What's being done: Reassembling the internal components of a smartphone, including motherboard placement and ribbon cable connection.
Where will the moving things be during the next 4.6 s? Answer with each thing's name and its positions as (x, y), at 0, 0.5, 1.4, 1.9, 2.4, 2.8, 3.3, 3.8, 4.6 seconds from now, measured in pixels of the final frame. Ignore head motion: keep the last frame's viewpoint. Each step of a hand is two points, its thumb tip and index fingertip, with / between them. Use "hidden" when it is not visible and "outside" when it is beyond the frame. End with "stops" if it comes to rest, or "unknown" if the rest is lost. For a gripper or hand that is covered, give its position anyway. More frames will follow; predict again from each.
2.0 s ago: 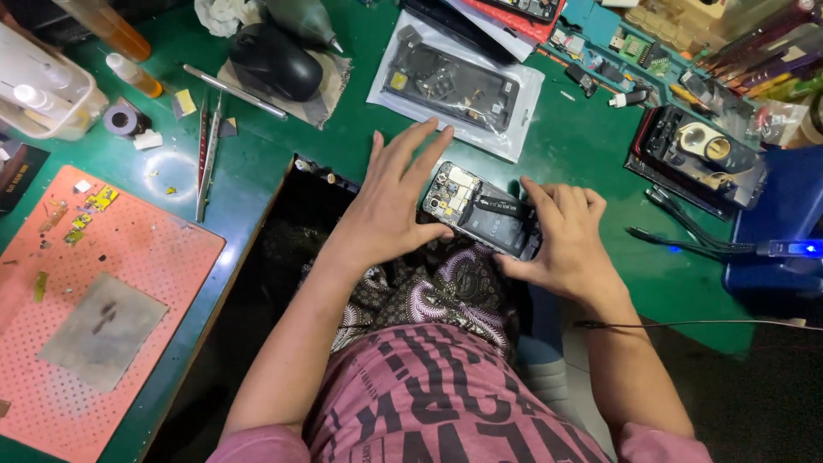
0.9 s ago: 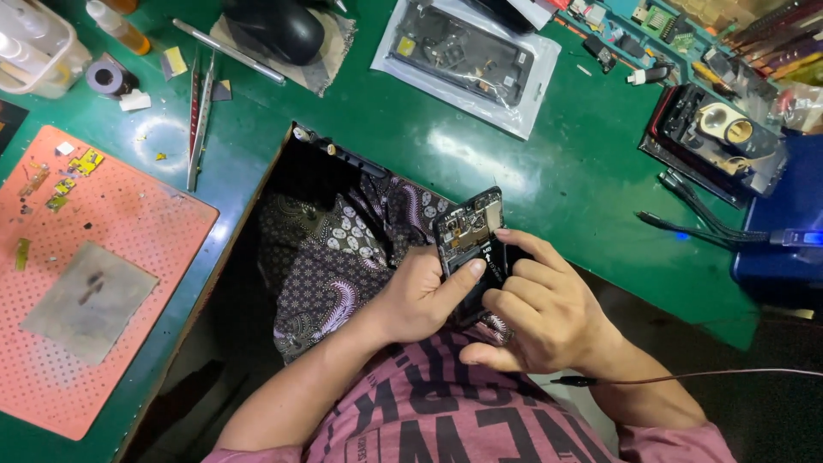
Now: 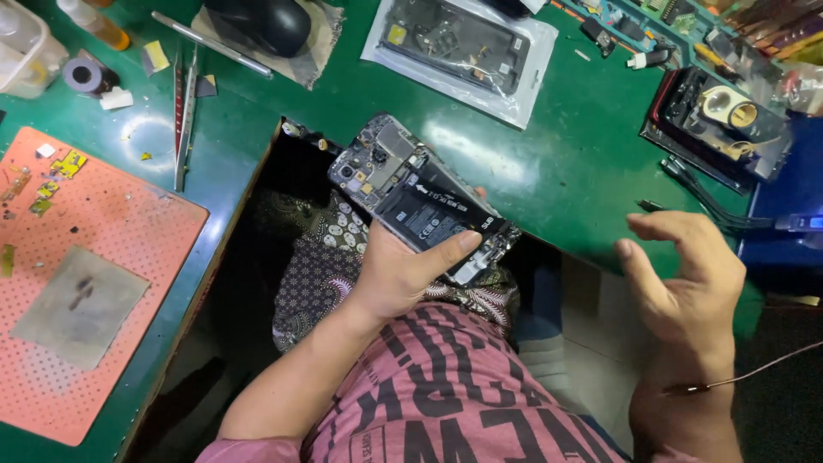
opened smartphone with black battery: (422, 199) (478, 138) (477, 120) (467, 125) (473, 126) (471, 130) (481, 141) (478, 131) (454, 122)
black ribbon cable with charging board: (453, 206) (513, 147) (518, 116) (510, 120) (516, 121) (511, 127) (516, 141) (498, 133) (477, 125)
left hand: (475, 236)/(473, 195) (541, 177)/(532, 129) (527, 153)/(498, 82) (524, 152)/(489, 83) (532, 161)/(477, 86) (532, 172)/(464, 82) (548, 184)/(485, 102) (541, 165)/(489, 94) (524, 161)/(485, 95)
right hand: (623, 236)/(635, 221) (579, 165)/(574, 157) (567, 156)/(588, 103) (564, 156)/(579, 127) (573, 142)/(588, 122) (577, 145)/(578, 124) (577, 147)/(574, 132) (631, 131)/(631, 110) (626, 206)/(632, 186)

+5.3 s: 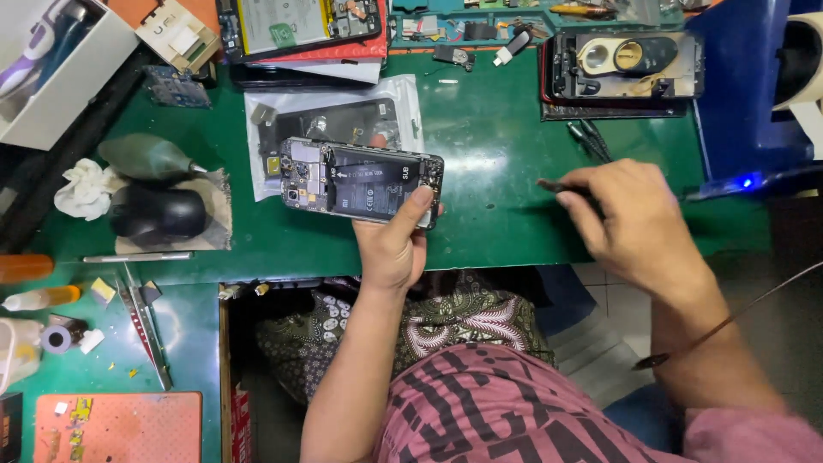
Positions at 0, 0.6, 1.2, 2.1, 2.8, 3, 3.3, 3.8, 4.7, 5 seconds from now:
opened smartphone with black battery: (361, 181) (364, 185) (364, 190) (365, 193) (367, 200) (366, 200) (368, 200) (363, 202) (371, 210) (387, 207)
black ribbon cable with charging board: (379, 168) (387, 177) (386, 180) (386, 185) (387, 190) (387, 191) (388, 192) (385, 193) (396, 197) (413, 192)
multi-head USB cable with blue-lit meter: (714, 189) (632, 198) (621, 205) (669, 220) (642, 248) (635, 248) (620, 241) (636, 246) (690, 249) (705, 242)
left hand: (429, 190)/(377, 141) (433, 198)/(382, 143) (429, 200)/(381, 147) (435, 205)/(388, 154) (437, 204)/(384, 152) (427, 205)/(379, 155) (438, 208)/(383, 157) (436, 208)/(371, 162) (446, 217)/(390, 166) (446, 217)/(399, 164)
right hand: (565, 198)/(566, 186) (468, 214)/(467, 204) (467, 220)/(465, 207) (468, 223)/(464, 212) (470, 227)/(463, 212) (471, 232)/(465, 218) (467, 231)/(460, 217) (461, 235)/(455, 216) (468, 233)/(464, 217) (472, 238)/(463, 214)

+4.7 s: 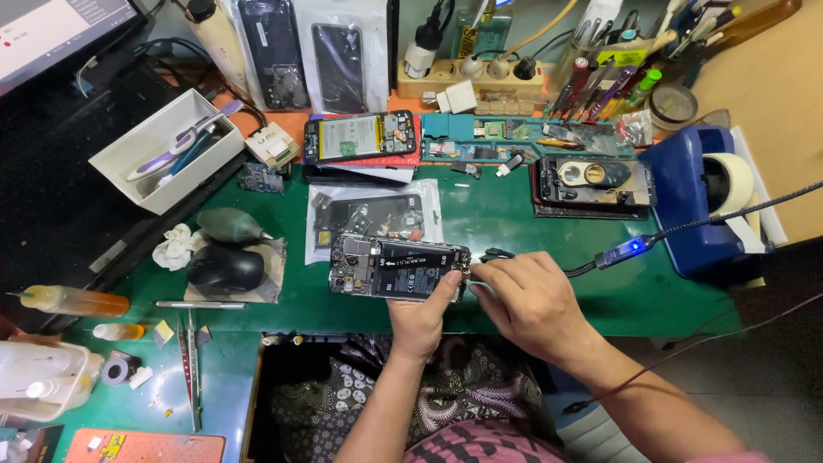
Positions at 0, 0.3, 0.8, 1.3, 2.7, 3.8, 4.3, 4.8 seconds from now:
opened smartphone with black battery: (400, 269) (413, 266) (453, 267) (474, 260) stops
black ribbon cable with charging board: (420, 260) (434, 255) (467, 253) hidden hidden hidden hidden hidden
multi-head USB cable with blue-lit meter: (606, 258) (615, 255) (642, 261) stops
left hand: (459, 277)/(417, 236) (459, 275)/(424, 235) (487, 305)/(456, 240) (450, 274)/(442, 259) (448, 272)/(443, 262) stops
right hand: (476, 282)/(473, 269) (479, 289)/(473, 266) (526, 284)/(508, 267) (528, 278)/(545, 251) stops

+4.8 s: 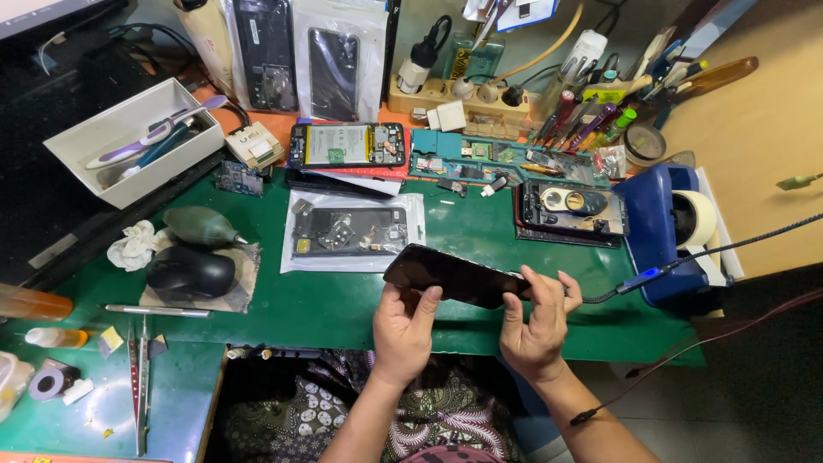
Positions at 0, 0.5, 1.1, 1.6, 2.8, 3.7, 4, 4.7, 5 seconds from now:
opened smartphone with black battery: (458, 277) (457, 276) (448, 286) (409, 277) (413, 284) (401, 283) (398, 274) (400, 292) (405, 292)
black ribbon cable with charging board: hidden hidden hidden (429, 276) hidden (423, 280) (489, 255) (463, 182) (449, 203)
multi-head USB cable with blue-lit meter: (626, 286) (627, 285) (624, 291) (598, 304) (598, 304) (595, 285) (613, 286) (620, 230) (606, 220)
left hand: (430, 290)/(425, 282) (430, 291)/(425, 283) (440, 298)/(391, 248) (398, 294)/(386, 250) (421, 285)/(412, 276) (403, 284)/(378, 261) (375, 296)/(377, 277) (383, 312)/(372, 316) (385, 303)/(356, 334)
right hand: (506, 293)/(525, 268) (504, 293)/(524, 267) (496, 298)/(505, 288) (463, 330)/(470, 290) (399, 269)/(412, 276) (484, 309)/(479, 292) (528, 301)/(518, 281) (540, 235)/(515, 253) (526, 243)/(501, 255)

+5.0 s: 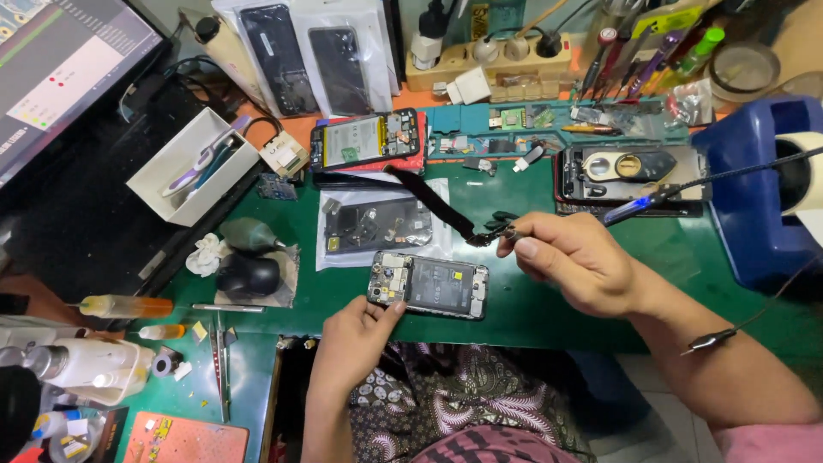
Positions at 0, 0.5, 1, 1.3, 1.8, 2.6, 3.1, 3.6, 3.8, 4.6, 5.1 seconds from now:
black ribbon cable with charging board: (437, 205) (394, 268) (386, 280) (332, 279) (401, 264) (406, 267) (413, 270) (408, 270) (407, 271) (408, 294) (394, 298)
multi-head USB cable with blue-lit meter: (617, 212) (608, 209) (604, 213) (612, 219) (608, 216) (609, 222) (620, 219) (618, 216) (611, 220) (619, 230) (619, 230)
left hand: (400, 302)/(373, 333) (419, 305)/(405, 315) (439, 268)/(437, 264) (386, 270)/(391, 267) (456, 265)/(455, 265) (466, 266)/(462, 262) (400, 275)/(383, 236) (358, 274)/(353, 270) (354, 273)/(347, 268) (455, 286)/(437, 274) (445, 297)/(427, 278)
right hand: (524, 243)/(503, 255) (490, 263)/(474, 232) (483, 267)/(469, 249) (482, 265)/(475, 244) (490, 253)/(495, 256) (489, 256)/(492, 258) (483, 241)/(484, 226) (468, 253)/(472, 239) (464, 256)/(469, 246) (464, 284)/(463, 272) (476, 316)/(494, 301)

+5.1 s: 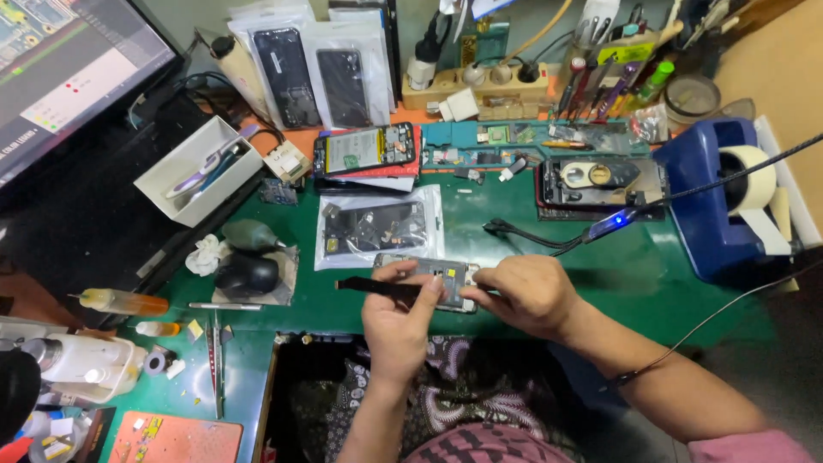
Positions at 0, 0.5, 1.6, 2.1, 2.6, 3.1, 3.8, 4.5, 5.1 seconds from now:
opened smartphone with black battery: (428, 280) (428, 280) (419, 281) (385, 283) (444, 282) (432, 297) (420, 282) (418, 274) (424, 275)
black ribbon cable with charging board: (388, 288) (482, 205) (473, 211) stops
left hand: (438, 279)/(421, 263) (480, 242)/(463, 190) (386, 395)/(378, 369) (370, 301)/(363, 266) (434, 291)/(431, 263) (409, 272)/(414, 286) (420, 284)/(407, 259) (418, 287)/(408, 272) (424, 286)/(415, 270)
right hand: (465, 295)/(482, 282) outside/(697, 446) (438, 315)/(428, 255) (403, 324)/(392, 256) (421, 240)/(413, 218) (442, 236)/(425, 227) (425, 249)/(419, 223) (415, 321)/(437, 314) (417, 330)/(442, 320)

